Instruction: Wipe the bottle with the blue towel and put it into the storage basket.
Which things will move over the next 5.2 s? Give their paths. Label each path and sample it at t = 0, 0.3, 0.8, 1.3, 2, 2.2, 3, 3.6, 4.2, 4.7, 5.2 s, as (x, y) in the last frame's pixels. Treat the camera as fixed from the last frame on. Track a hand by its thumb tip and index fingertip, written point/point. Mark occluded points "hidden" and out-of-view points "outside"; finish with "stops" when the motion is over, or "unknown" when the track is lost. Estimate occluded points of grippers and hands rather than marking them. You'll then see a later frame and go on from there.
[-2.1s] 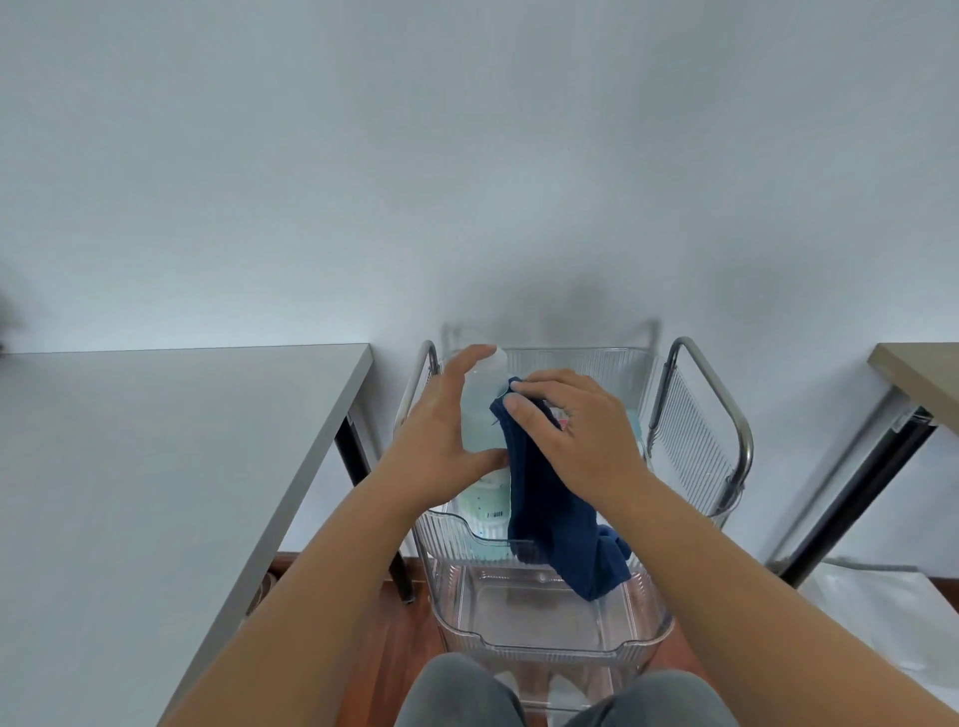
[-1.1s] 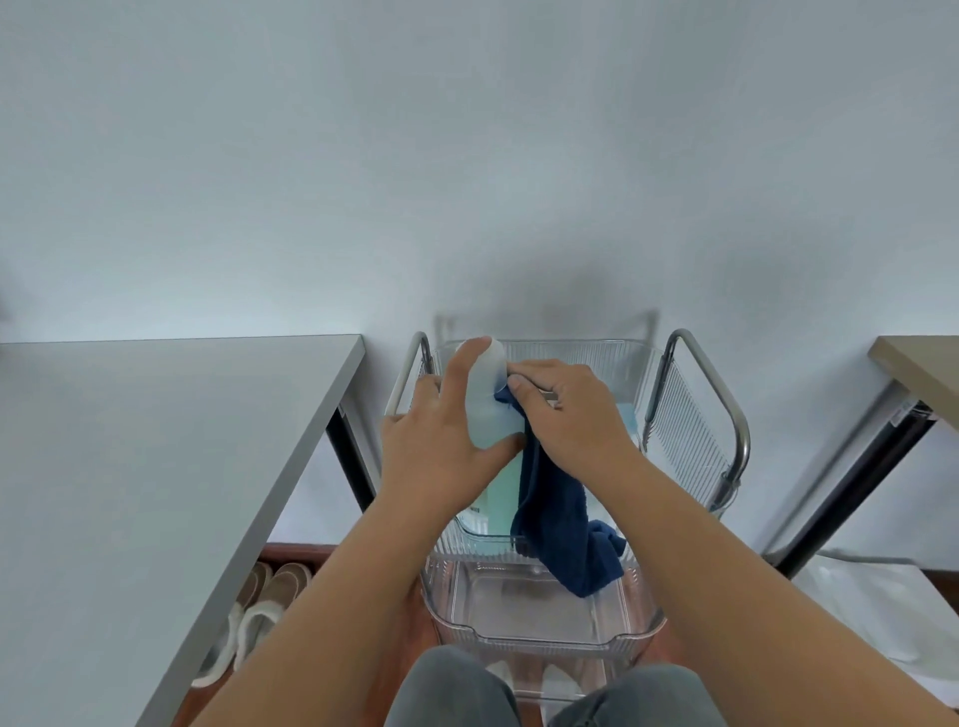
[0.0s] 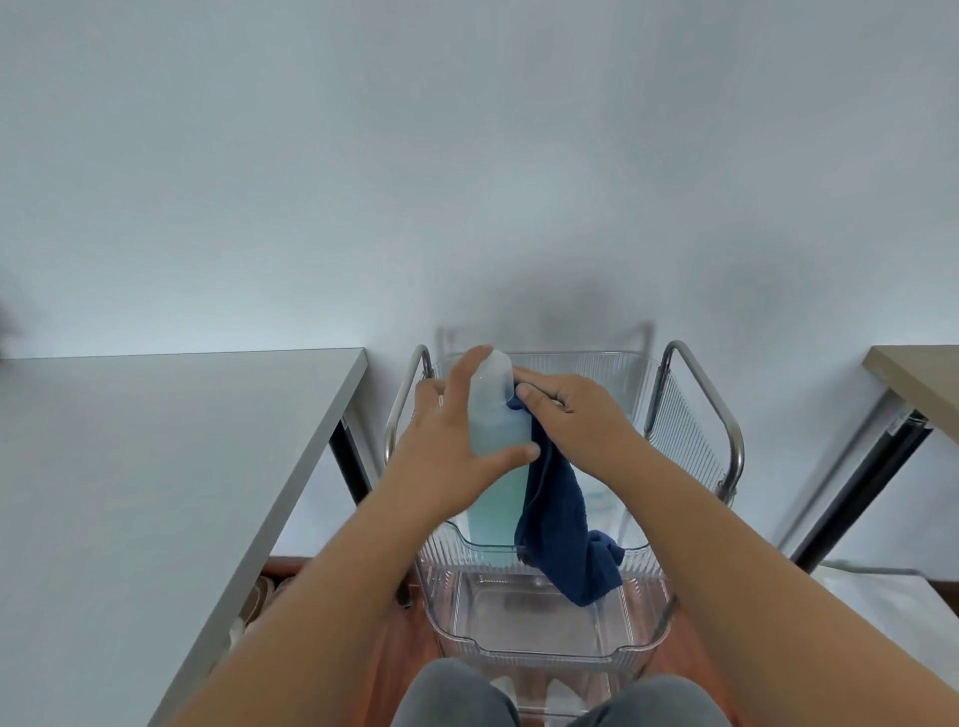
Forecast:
translucent bottle of green liquid: (499, 441) (498, 440) (506, 441) (499, 444) (491, 436) (485, 437) (485, 448) (486, 454) (483, 453) (476, 464) (473, 468)
blue towel: (557, 511) (557, 513) (558, 512) (558, 513) (553, 510) (555, 509) (556, 508) (556, 509) (554, 509) (539, 514) (519, 505)
left hand: (536, 452)/(491, 345) (537, 440)/(489, 353) (539, 456)/(501, 345) (516, 463)/(503, 356) (523, 449)/(501, 353) (516, 455)/(499, 362) (516, 388)/(474, 319) (494, 385)/(485, 366) (487, 384)/(500, 356) (501, 355)/(474, 335) (477, 378)/(470, 339)
right hand: (523, 386)/(495, 367) (523, 384)/(493, 365) (533, 378)/(509, 367) (526, 378)/(498, 382) (519, 375)/(492, 389) (515, 374)/(501, 385) (527, 375)/(512, 382) (528, 380)/(512, 387) (519, 381)/(505, 389) (498, 383)/(496, 391) (504, 408)/(504, 410)

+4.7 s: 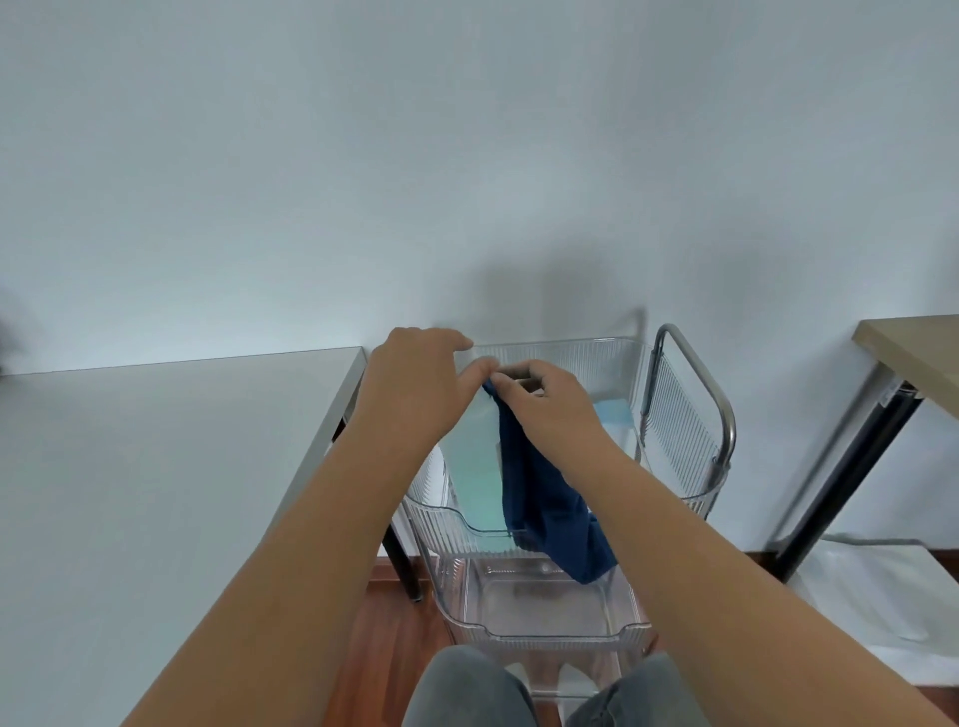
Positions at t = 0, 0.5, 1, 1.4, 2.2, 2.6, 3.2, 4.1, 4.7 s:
translucent bottle of green liquid: (477, 453) (474, 456) (448, 422) (444, 371) (449, 330) (427, 284) (461, 318) (414, 299) (410, 307)
blue towel: (539, 496) (519, 489) (485, 473) (501, 408) (531, 464) (523, 433) (548, 499) (536, 445) (510, 383)
left hand: (495, 344)/(468, 326) (473, 367)/(464, 330) (484, 395)/(433, 378) (427, 316)/(394, 321) (368, 244)/(369, 246) (457, 286)/(454, 294) (470, 305)/(521, 307) (481, 300)/(483, 291) (445, 284)/(492, 306)
right hand: (494, 372)/(492, 381) (501, 396)/(501, 398) (493, 468)/(493, 409) (500, 430)/(510, 369) (562, 345)/(552, 340) (492, 357)/(491, 298) (542, 351)/(510, 361) (573, 314)/(528, 321) (503, 371)/(489, 298)

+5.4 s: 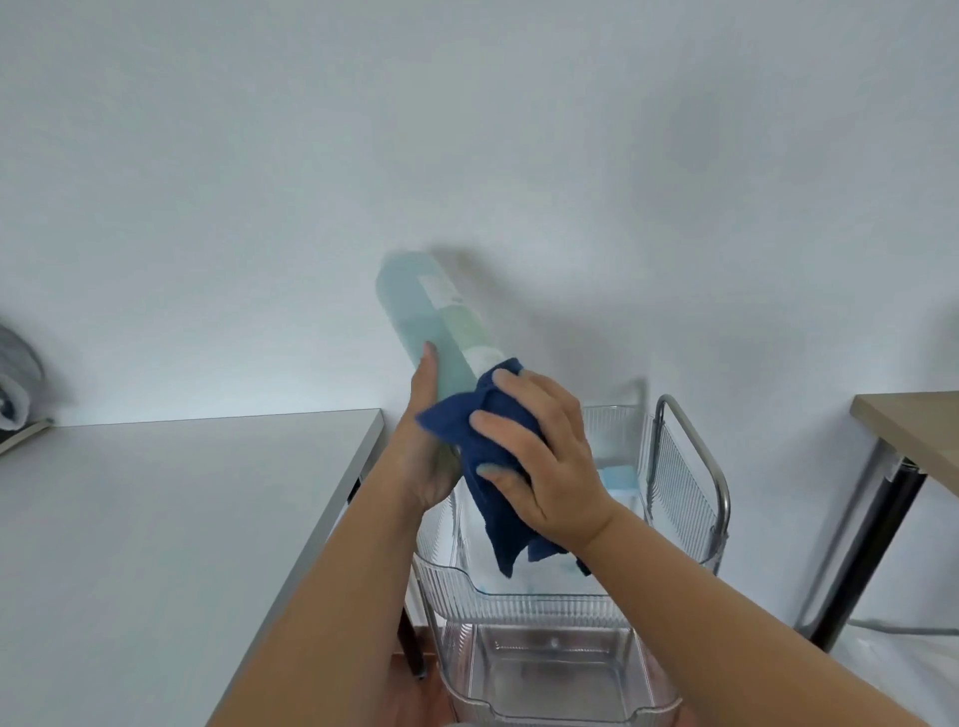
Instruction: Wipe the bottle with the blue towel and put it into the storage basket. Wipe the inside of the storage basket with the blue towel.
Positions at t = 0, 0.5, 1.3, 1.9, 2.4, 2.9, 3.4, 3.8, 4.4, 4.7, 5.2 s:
translucent bottle of green liquid: (444, 333) (449, 335) (460, 349) (465, 350) (526, 409) (591, 436) (605, 439) stops
blue towel: (485, 457) (518, 497) (536, 530) (574, 519) (609, 569) (640, 579) (641, 575) (647, 551) (578, 430) (541, 453) (547, 553)
left hand: (431, 344)/(501, 364) (466, 367)/(473, 350) (460, 376)/(462, 371) (509, 396)/(482, 359) (563, 453)/(515, 407) (616, 477)/(573, 428) (627, 479)/(585, 427) (603, 444)/(554, 398) (530, 456)/(556, 430) (469, 406)/(495, 403) (488, 510)/(505, 487)
right hand: (482, 442)/(475, 403) (500, 405)/(504, 348) (508, 434)/(531, 373) (558, 424)/(547, 410) (602, 499)/(594, 505) (660, 532)/(655, 547) (663, 538)/(656, 550) (652, 499)/(639, 501) (612, 328)/(596, 319) (652, 383)/(642, 379) (618, 480)/(610, 468)

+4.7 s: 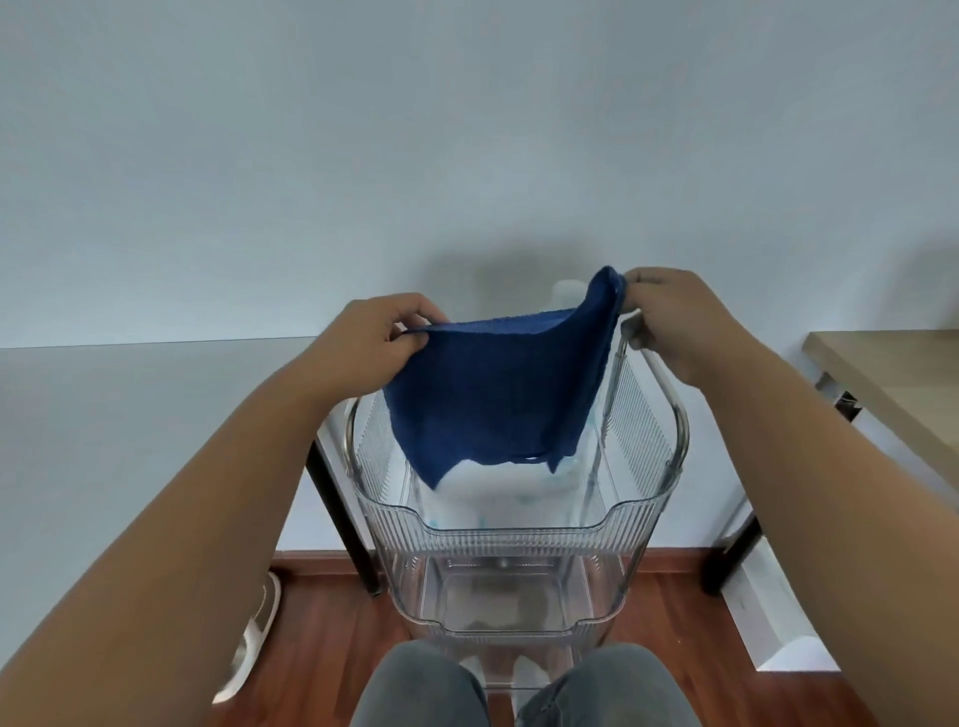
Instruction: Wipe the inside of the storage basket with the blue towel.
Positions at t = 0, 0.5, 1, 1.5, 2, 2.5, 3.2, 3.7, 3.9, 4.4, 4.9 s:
blue towel: (499, 387) (501, 487) (470, 502) (407, 506) (462, 503) (476, 507) (531, 490) (544, 491) (529, 496) (420, 513) (490, 496)
left hand: (419, 334)/(448, 332) (440, 446)/(459, 421) (413, 378)/(408, 344) (418, 389)/(414, 353) (417, 389)/(415, 357) (417, 391)/(416, 361) stops
right hand: (623, 313)/(613, 308) (578, 415)/(569, 402) (467, 492)/(547, 477) (434, 505)/(439, 504) (479, 521)/(498, 512) (500, 518)/(512, 517) (547, 494)/(557, 474) (562, 492)/(564, 493) (548, 502)/(548, 499) (442, 520)/(425, 522) (488, 506)/(518, 481)

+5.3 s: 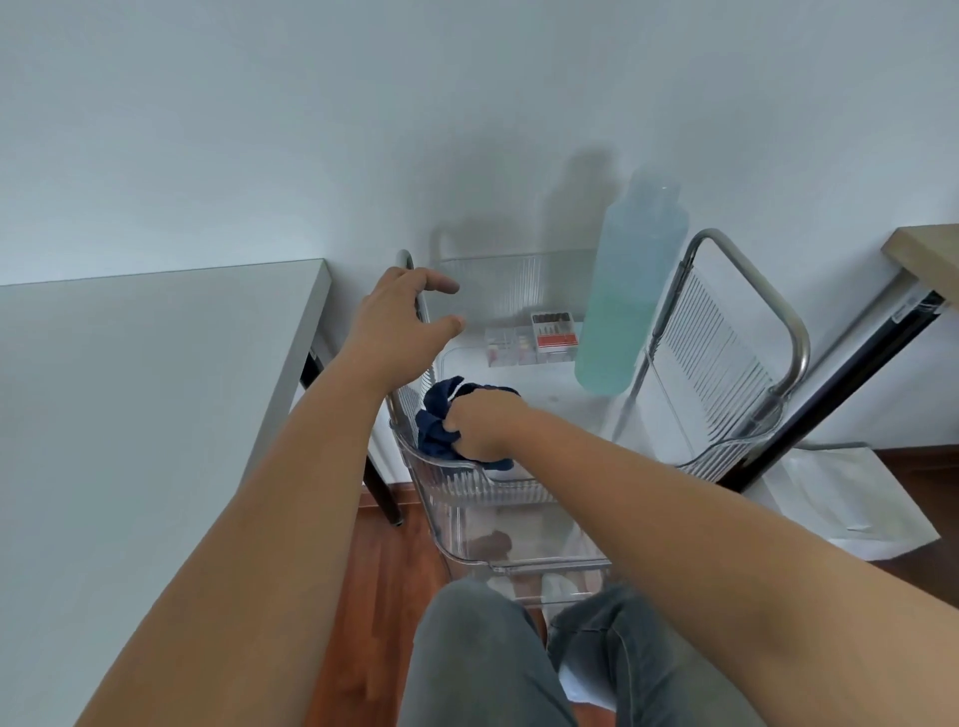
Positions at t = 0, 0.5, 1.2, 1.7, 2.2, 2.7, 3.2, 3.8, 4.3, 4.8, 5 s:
blue towel: (442, 423) (522, 452) (520, 426) (443, 427) (478, 431) (490, 432) (524, 415) (518, 415) (526, 422) (594, 416) (546, 441)
right hand: (465, 436)/(471, 444) (562, 461)/(570, 467) (547, 422)/(550, 430) (475, 441)/(481, 447) (503, 431)/(498, 432) (515, 436)/(499, 437) (548, 437)/(552, 408) (546, 414)/(547, 384) (544, 429)/(557, 403) (618, 436)/(624, 414) (570, 451)/(569, 422)

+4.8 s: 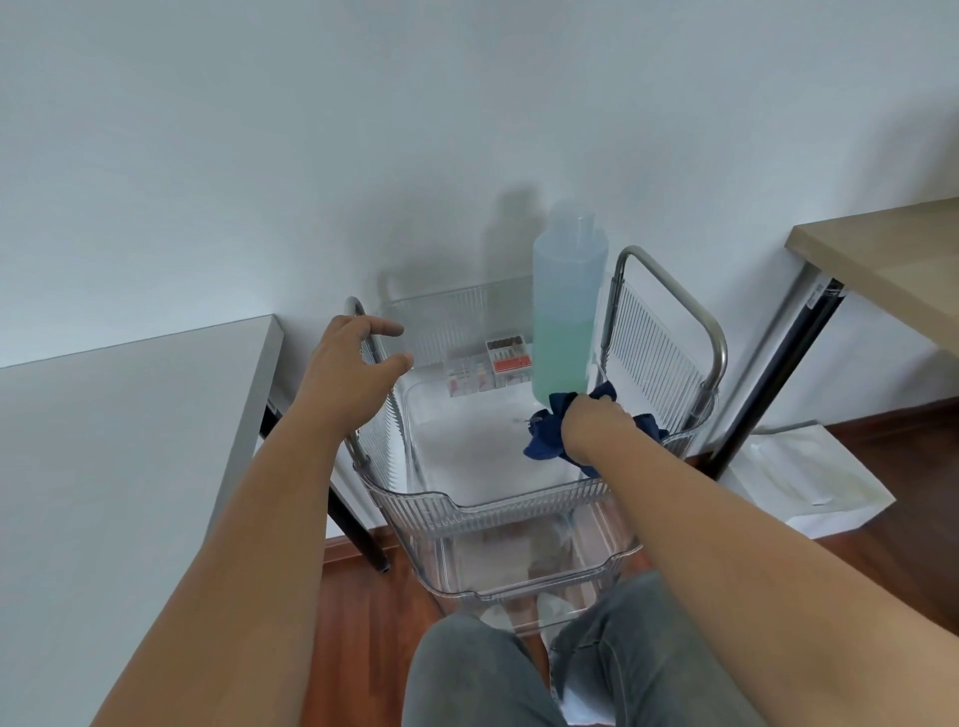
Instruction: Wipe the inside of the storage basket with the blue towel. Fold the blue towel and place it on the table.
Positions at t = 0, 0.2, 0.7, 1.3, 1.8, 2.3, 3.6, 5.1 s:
blue towel: (554, 430) (512, 461) (506, 481) (437, 509) (481, 405) (492, 407) outside outside
left hand: (408, 350)/(402, 326) (408, 348)/(402, 325) (409, 351)/(402, 328) (406, 349)/(397, 327) (445, 370)/(425, 381) (468, 334)/(471, 334) outside outside
right hand: (578, 447)/(583, 425) (535, 468)/(532, 440) (535, 460)/(531, 454) (447, 474)/(450, 478) (480, 397)/(481, 379) (491, 417)/(514, 344) outside (96, 476)/(119, 490)

